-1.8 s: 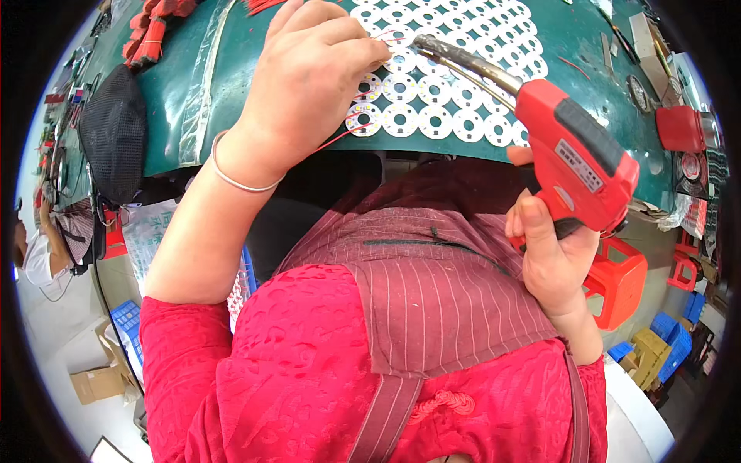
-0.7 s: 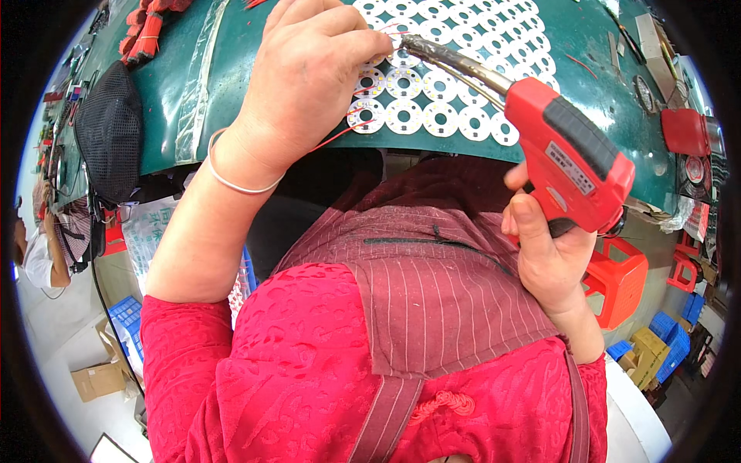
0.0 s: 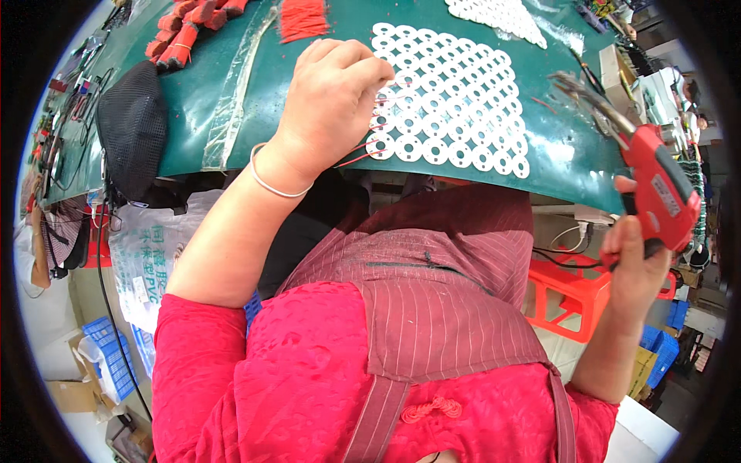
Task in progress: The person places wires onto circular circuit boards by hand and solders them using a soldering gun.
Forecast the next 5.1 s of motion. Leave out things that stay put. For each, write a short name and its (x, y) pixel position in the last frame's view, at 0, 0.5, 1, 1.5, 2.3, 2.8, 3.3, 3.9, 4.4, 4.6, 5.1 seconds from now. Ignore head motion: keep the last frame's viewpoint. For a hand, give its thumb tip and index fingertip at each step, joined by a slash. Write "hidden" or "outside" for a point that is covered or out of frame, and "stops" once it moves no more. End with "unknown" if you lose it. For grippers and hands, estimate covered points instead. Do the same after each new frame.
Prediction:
red soldering gun: (653, 176) (644, 174) (637, 172) (632, 171) (597, 128) (603, 127) (604, 126) (602, 125) (604, 125) (604, 125) (607, 141)
small bunch of red wires: hidden hidden hidden hidden hidden hidden (323, 23) (333, 32) (337, 32) (329, 37) (408, 102)
left hand: (374, 81)/(386, 75) (347, 58)/(351, 46) (342, 55)/(347, 45) (297, 45)/(305, 31) (293, 31)/(293, 30) (301, 31)/(304, 25) (308, 26)/(312, 19) (304, 36)/(313, 35) (299, 50)/(299, 54) (293, 40)/(297, 45) (379, 97)/(402, 92)

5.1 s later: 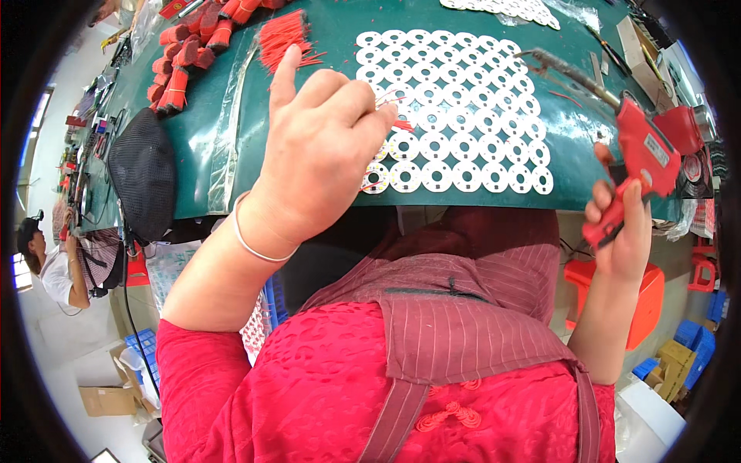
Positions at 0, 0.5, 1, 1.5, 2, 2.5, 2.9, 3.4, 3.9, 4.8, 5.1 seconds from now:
red soldering gun: (640, 139) (572, 200) (552, 196) (541, 198) (570, 200) (561, 220) (552, 217) (539, 212) (549, 212) (559, 224) (552, 225)
small bunch of red wires: (398, 124) (406, 133) (407, 135) (407, 135) (404, 134) (396, 149) (398, 151) (398, 154) (397, 155) (407, 160) (406, 164)
left hand: (364, 123)/(389, 114) (377, 133)/(400, 126) (383, 135)/(397, 127) (384, 132)/(398, 127) (379, 133)/(395, 127) (368, 147)/(386, 139) (368, 152)/(389, 146) (365, 154)/(391, 144) (370, 152)/(395, 143) (383, 159)/(408, 153) (381, 162)/(406, 154)
right hand: (640, 182)/(620, 143) (549, 260)/(549, 207) (522, 260)/(531, 218) (513, 260)/(523, 226) (533, 262)/(548, 206) (528, 283)/(545, 223) (520, 279)/(534, 237) (516, 274)/(523, 228) (516, 275)/(531, 221) (529, 285)/(542, 232) (521, 284)/(534, 244)

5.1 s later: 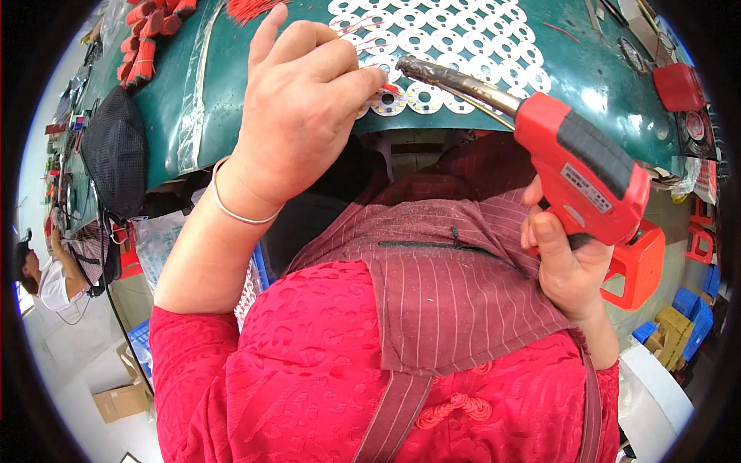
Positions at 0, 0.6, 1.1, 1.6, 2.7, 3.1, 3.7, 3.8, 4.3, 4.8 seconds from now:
red soldering gun: (563, 152) (553, 150) (565, 152) (552, 150) (573, 159) (567, 167) (558, 169) (556, 168) (550, 169) (562, 171)
small bunch of red wires: (389, 88) (388, 88) (389, 89) (388, 89) (379, 88) (377, 97) (379, 112) stops
left hand: (360, 89)/(387, 76) (365, 88)/(387, 78) (359, 85)/(387, 76) (358, 85)/(385, 76) (348, 89)/(377, 74) (350, 99)/(381, 87) (352, 105)/(375, 99) (352, 106)/(375, 100) (353, 104)/(376, 99) (350, 102)/(370, 97)
right hand: (532, 221)/(543, 174) (525, 222)/(535, 174) (533, 221)/(549, 154) (529, 217)/(542, 159) (539, 227)/(555, 161) (532, 235)/(552, 165) (526, 237)/(539, 183) (525, 237)/(538, 185) (521, 237)/(536, 181) (529, 239)/(543, 176)

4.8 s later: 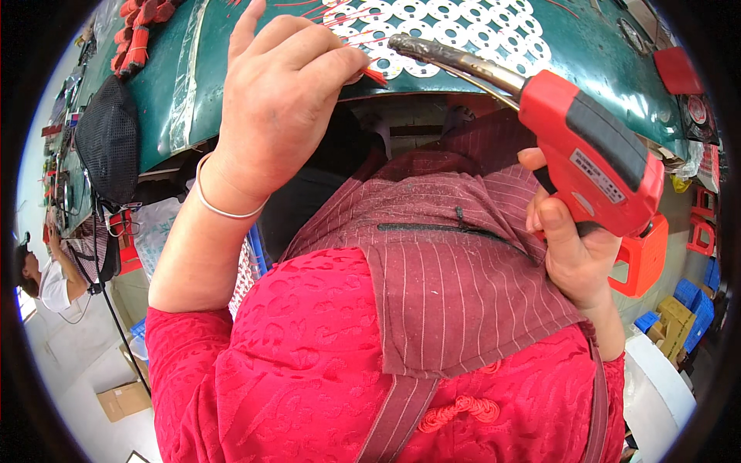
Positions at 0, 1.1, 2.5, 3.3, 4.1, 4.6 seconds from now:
red soldering gun: (570, 135) (573, 149) (600, 139) (582, 52) (556, 42) (554, 41)
small bunch of red wires: (373, 75) (388, 81) (394, 58) outside stops
left hand: (345, 70)/(366, 63) (366, 78)/(387, 73) (356, 56)/(375, 46) outside stops
right hand: (539, 207)/(550, 142) (542, 218)/(557, 158) (576, 198)/(576, 144) (568, 109)/(561, 72) (545, 100)/(538, 81) (541, 101)/(539, 74)

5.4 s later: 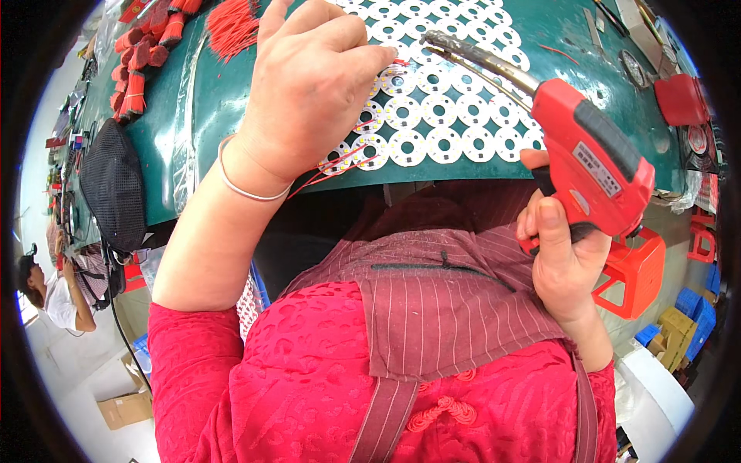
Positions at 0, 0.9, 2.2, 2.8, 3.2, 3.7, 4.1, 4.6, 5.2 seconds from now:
red soldering gun: (577, 138) (559, 133) (576, 147) (565, 164) (558, 159) (550, 156) (574, 160) (577, 170) (574, 176)
small bunch of red wires: (398, 63) (397, 69) (398, 64) (390, 83) (390, 84) (391, 84) (390, 83) (396, 88) (395, 93)
left hand: (375, 62)/(397, 58) (382, 65)/(392, 62) (385, 65)/(389, 60) (378, 79)/(387, 76) (374, 82)/(372, 83) (371, 82)/(375, 80) (377, 80)/(375, 78) (374, 85)/(389, 81) (377, 89)/(392, 90)
right hand: (550, 195)/(542, 179) (534, 204)/(536, 170) (543, 205)/(540, 183) (536, 231)/(548, 178) (529, 225)/(543, 170) (522, 225)/(528, 188) (538, 220)/(537, 197) (545, 230)/(543, 203) (542, 239)/(553, 183)

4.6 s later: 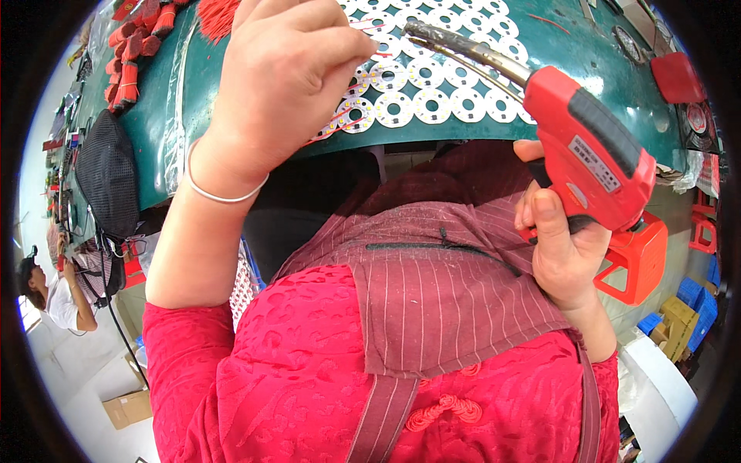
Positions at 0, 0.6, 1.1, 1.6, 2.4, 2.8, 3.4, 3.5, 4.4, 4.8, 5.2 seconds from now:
red soldering gun: (572, 130) (569, 135) (562, 133) (559, 131) (573, 139) (573, 140) (562, 132) (560, 132) (568, 144) (559, 150) (549, 152)
small bunch of red wires: (380, 53) (380, 60) (381, 63) (381, 62) (339, 64) (352, 59) (355, 59) (357, 58) (301, 54) (355, 89) (358, 87)
left hand: (358, 53)/(371, 47) (361, 58)/(376, 56) (359, 61)/(368, 60) (357, 63)/(365, 63) (320, 62)/(326, 56) (336, 59)/(338, 53) (340, 59)/(355, 51) (340, 59)/(356, 51) (272, 58)/(285, 48) (333, 88)/(351, 79) (337, 91)/(354, 79)
right hand: (542, 192)/(539, 165) (540, 201)/(548, 145) (532, 194)/(532, 170) (526, 198)/(532, 158) (541, 201)/(546, 150) (544, 205)/(550, 144) (537, 199)/(542, 142) (537, 199)/(540, 144) (542, 212)/(540, 151) (534, 220)/(535, 155) (517, 225)/(521, 183)

